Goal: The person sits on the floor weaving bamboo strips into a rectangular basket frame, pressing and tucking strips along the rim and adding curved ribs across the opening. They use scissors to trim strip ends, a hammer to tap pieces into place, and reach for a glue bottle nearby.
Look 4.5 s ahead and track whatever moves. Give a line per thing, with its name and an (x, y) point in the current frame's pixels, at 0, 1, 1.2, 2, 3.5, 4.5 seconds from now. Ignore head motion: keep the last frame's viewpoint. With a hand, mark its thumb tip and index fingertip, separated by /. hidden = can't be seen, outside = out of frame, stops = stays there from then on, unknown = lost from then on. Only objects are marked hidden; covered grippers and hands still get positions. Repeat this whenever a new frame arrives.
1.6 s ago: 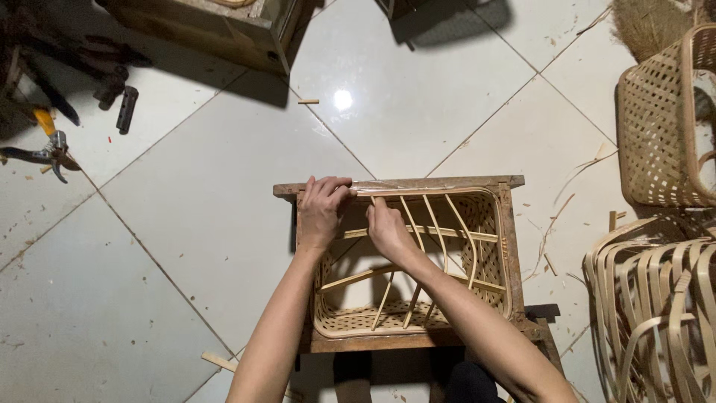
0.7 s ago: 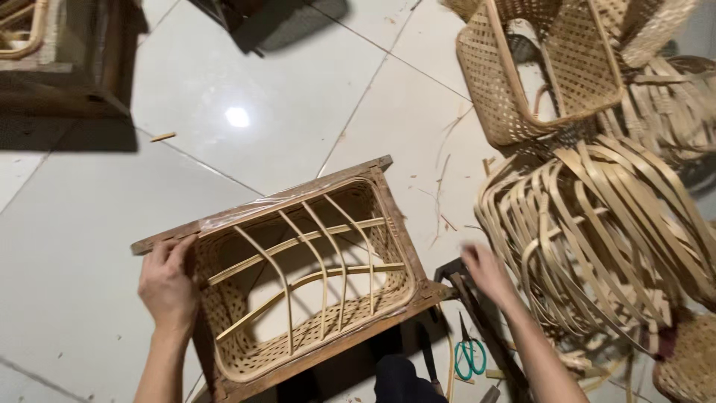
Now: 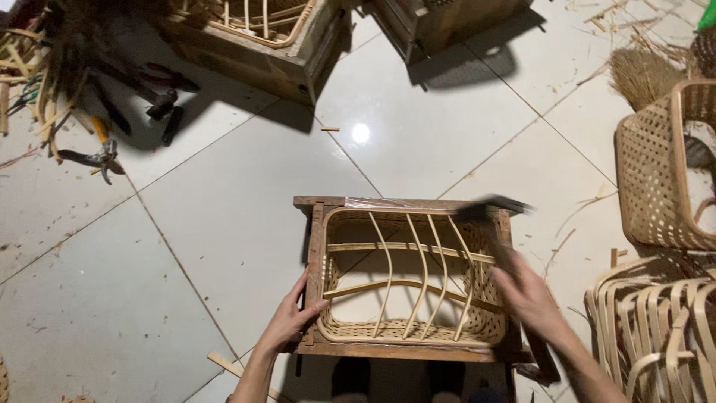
hammer with black head and wooden handle: (499, 246) (381, 215) (398, 220) (342, 260) (437, 380) (567, 384)
left hand: (326, 303)/(308, 268) (322, 297)/(303, 262) (321, 318)/(305, 276) (320, 315)/(306, 278) (347, 363)/(378, 341) (353, 376)/(393, 352)
right hand: (497, 275)/(498, 256) (406, 241)/(394, 212) (420, 244)/(416, 214) (379, 278)/(362, 252) outside/(455, 368) outside/(568, 377)

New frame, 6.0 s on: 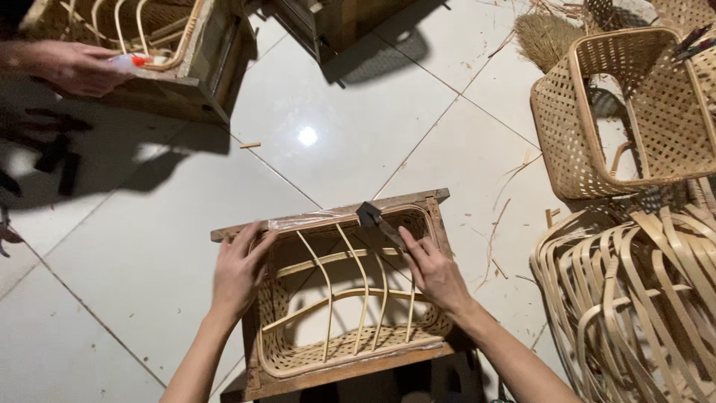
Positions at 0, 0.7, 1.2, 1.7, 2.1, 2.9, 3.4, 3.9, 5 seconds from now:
hammer with black head and wooden handle: (392, 235) (486, 252) (566, 257) stops
green-handled scissors: outside outside outside outside outside outside (518, 358) (464, 236) (459, 237)
left hand: (264, 263)/(275, 233) (393, 208)/(411, 196) (391, 211)/(411, 197) (390, 206)/(418, 196) (389, 206)/(416, 199) (396, 212)/(420, 213) (387, 212)/(420, 213) (401, 214)/(419, 210) (407, 213)/(417, 209)
right hand: (408, 257)/(404, 227) (480, 274)/(494, 261) (429, 213)/(430, 205) (424, 206)/(428, 203) (482, 233)/(478, 228) outside (503, 354)/(513, 348) (466, 247)/(473, 227) (459, 245)/(469, 235)

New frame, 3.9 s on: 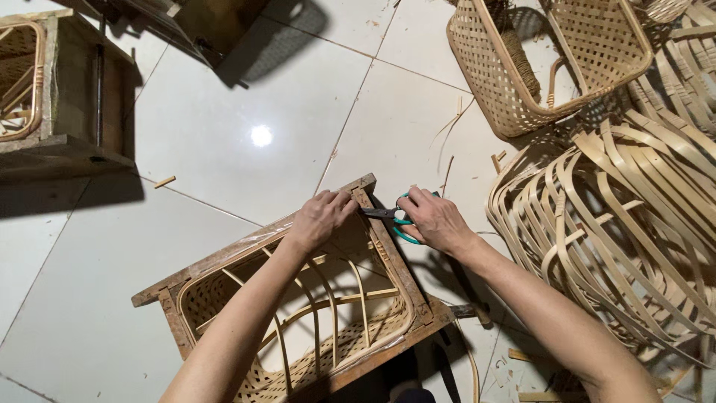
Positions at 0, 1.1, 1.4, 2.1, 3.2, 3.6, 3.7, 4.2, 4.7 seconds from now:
green-handled scissors: (395, 217) (391, 219) (392, 215) (391, 216) (405, 219) (390, 207) (388, 205) (400, 196) (357, 197)
left hand: (333, 208)/(351, 197) (337, 207)/(347, 198) (329, 202)/(349, 194) (333, 204)/(351, 192) (325, 193)/(334, 187) (333, 200)/(335, 193) (332, 203)/(336, 194) (325, 197)/(339, 193) (329, 201)/(338, 193)
right hand: (404, 226)/(404, 203) (396, 227)/(402, 213) (395, 224)/(402, 204) (399, 216)/(403, 209) (397, 226)/(405, 213) (397, 217)/(401, 195) (393, 216)/(397, 194) (392, 206)/(399, 200) (365, 204)/(364, 189)

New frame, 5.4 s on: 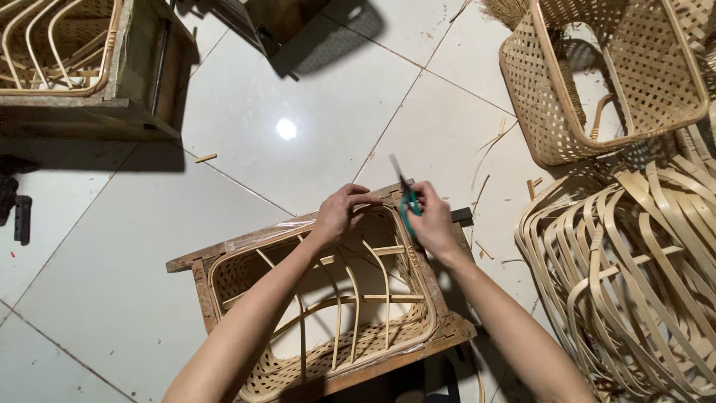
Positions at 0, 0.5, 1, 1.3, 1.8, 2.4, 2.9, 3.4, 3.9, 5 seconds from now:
green-handled scissors: (406, 195) (422, 243) (414, 235) (413, 235) (435, 225) (432, 235) (421, 236) (454, 251) (446, 259) (446, 259)
left hand: (362, 215)/(378, 201) (376, 198)/(383, 193) (383, 204)/(380, 199) (382, 204)/(380, 200) (379, 202)/(378, 198) (346, 207)/(349, 198) (351, 209)/(383, 197) (346, 213)/(384, 198) (350, 212)/(380, 199) (301, 229)/(307, 208)
right hand: (401, 204)/(407, 197) (420, 249)/(438, 236) (410, 240)/(429, 237) (409, 239)/(427, 239) (425, 229)/(436, 231) (423, 237)/(437, 231) (415, 239)/(431, 241) (454, 254)/(464, 249) (392, 220)/(390, 205) (369, 237)/(368, 220)

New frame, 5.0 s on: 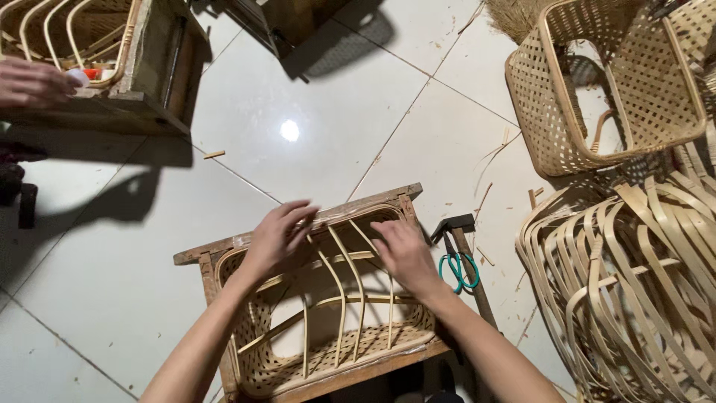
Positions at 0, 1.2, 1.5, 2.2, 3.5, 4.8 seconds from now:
bunch of curved bamboo ribs: (362, 291) (347, 304) (352, 304) (476, 266) (479, 273) (479, 273)
left hand: (309, 229)/(316, 209) (277, 237)/(283, 229) (271, 237)/(283, 230) (330, 221)/(340, 230) (334, 225)/(339, 233) (341, 215)/(342, 237)
right hand: (376, 239)/(376, 223) (308, 253)/(320, 246) (311, 250)/(318, 241) (457, 233)/(469, 221) (396, 232)/(394, 209) (352, 224)/(346, 213)

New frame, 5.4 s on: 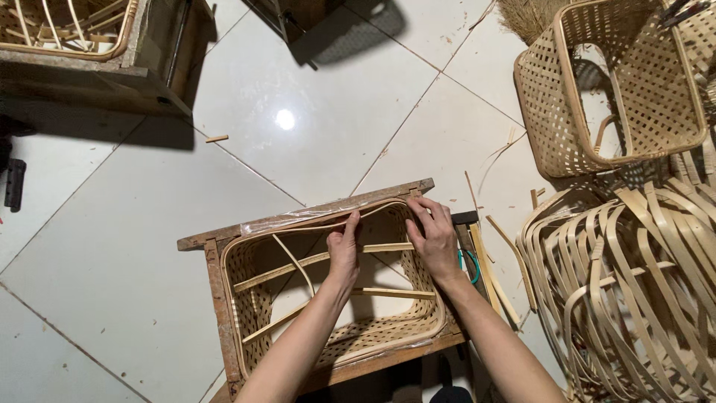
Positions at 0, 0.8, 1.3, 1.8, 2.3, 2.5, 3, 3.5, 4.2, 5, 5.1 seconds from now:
left hand: (355, 214)/(359, 225) (354, 215)/(345, 241) (353, 214)/(354, 232) (353, 212)/(347, 236) (354, 213)/(352, 233) (354, 213)/(350, 235) (352, 211)/(357, 221) (382, 223)/(385, 213) (387, 213)/(401, 200) (405, 202)/(401, 193) (404, 201)/(401, 193)
right hand: (409, 223)/(410, 200) (408, 223)/(407, 204) (411, 225)/(407, 203) (407, 226)/(405, 201) (408, 225)/(409, 201) (407, 222)/(407, 201) (418, 228)/(409, 201) (411, 230)/(409, 205) (414, 224)/(411, 207) (409, 207)/(414, 199) (411, 208)/(415, 199)

